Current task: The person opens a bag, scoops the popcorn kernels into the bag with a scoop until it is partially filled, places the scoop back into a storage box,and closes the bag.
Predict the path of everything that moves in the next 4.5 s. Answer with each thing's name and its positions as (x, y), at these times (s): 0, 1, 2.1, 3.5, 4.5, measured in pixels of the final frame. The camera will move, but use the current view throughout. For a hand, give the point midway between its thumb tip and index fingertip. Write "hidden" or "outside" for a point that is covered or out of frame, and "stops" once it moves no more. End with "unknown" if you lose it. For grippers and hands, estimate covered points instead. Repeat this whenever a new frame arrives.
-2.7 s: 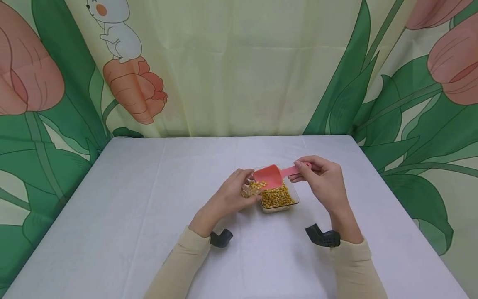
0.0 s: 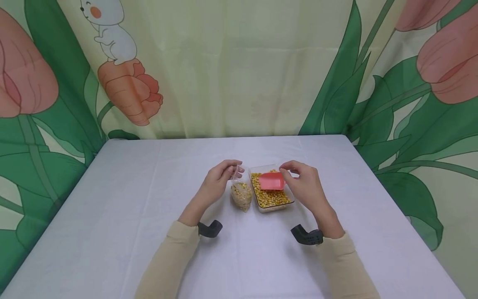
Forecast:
left hand: (240, 166) (242, 167) (228, 175) (231, 178) (233, 178)
right hand: (283, 170) (251, 197) (261, 175) (255, 177) (250, 177)

